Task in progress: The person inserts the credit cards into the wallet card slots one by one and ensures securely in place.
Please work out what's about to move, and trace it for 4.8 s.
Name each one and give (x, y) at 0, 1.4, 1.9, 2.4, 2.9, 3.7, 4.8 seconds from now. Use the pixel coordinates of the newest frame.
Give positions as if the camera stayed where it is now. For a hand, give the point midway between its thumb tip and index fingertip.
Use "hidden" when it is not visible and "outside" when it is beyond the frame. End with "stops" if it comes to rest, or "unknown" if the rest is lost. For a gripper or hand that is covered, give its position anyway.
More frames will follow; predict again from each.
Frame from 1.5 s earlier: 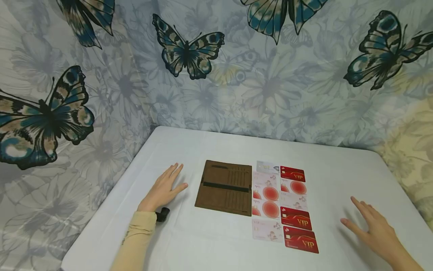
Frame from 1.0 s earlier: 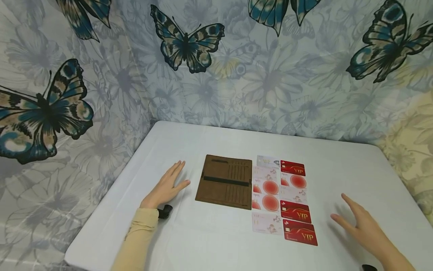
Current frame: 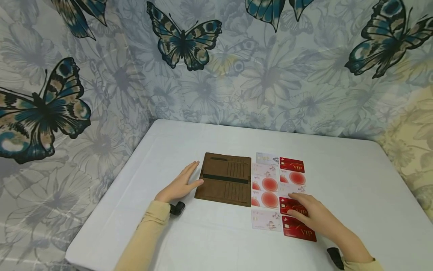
pale pink floral card: (266, 220) (266, 220) (266, 220) (266, 218) (267, 218) (267, 219) (255, 192)
right hand: (294, 205) (279, 222) (280, 223) (280, 223) (280, 222) (281, 217) (271, 189)

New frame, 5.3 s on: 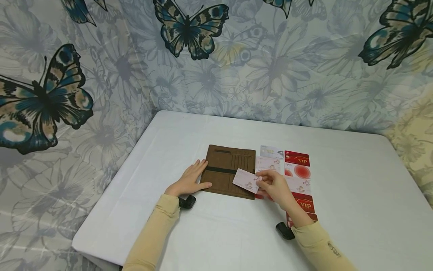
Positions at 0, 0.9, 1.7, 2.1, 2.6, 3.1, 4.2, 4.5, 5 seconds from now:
pale pink floral card: (247, 181) (241, 185) (240, 184) (238, 183) (236, 184) (235, 184) (234, 184) stops
right hand: (263, 180) (256, 184) (252, 181) (249, 180) (245, 180) (248, 180) (246, 189) (243, 188) (241, 189)

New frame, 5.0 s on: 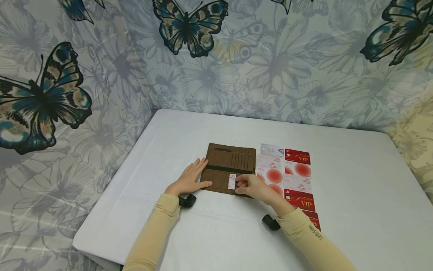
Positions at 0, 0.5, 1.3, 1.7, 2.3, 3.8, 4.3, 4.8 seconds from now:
right hand: (241, 188) (242, 188) (238, 189) (237, 190) (238, 190) (299, 206) (311, 214) (311, 219)

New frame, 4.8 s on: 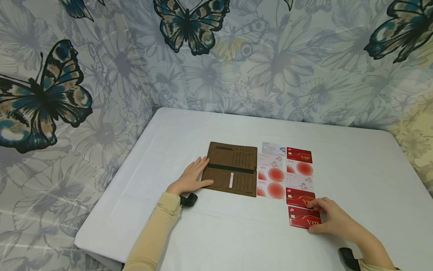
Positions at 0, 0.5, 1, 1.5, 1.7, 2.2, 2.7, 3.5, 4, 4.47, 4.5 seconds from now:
red VIP card: (306, 219) (306, 219) (308, 218) (312, 211) (314, 201) (300, 184) (270, 174) (250, 177) stops
right hand: (313, 218) (314, 221) (320, 217) (325, 208) (324, 199) (313, 181) (284, 173) (261, 175) stops

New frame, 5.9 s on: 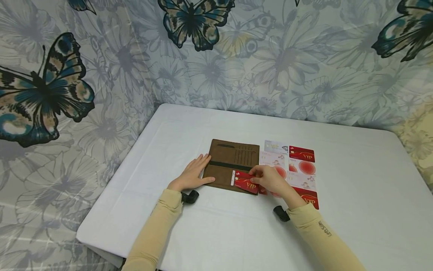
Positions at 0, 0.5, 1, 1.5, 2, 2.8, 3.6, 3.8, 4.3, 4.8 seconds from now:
right hand: (256, 179) (254, 177) (256, 175) (264, 182) (263, 185) (257, 182) (253, 182) stops

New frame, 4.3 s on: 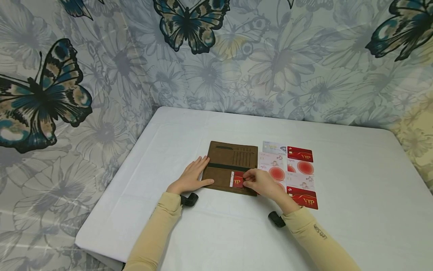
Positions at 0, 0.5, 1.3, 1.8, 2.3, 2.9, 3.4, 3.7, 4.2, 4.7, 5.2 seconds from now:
right hand: (250, 182) (249, 182) (249, 182) (249, 183) (248, 183) (247, 184) (247, 184) (246, 185) (246, 185) (254, 189) (272, 188)

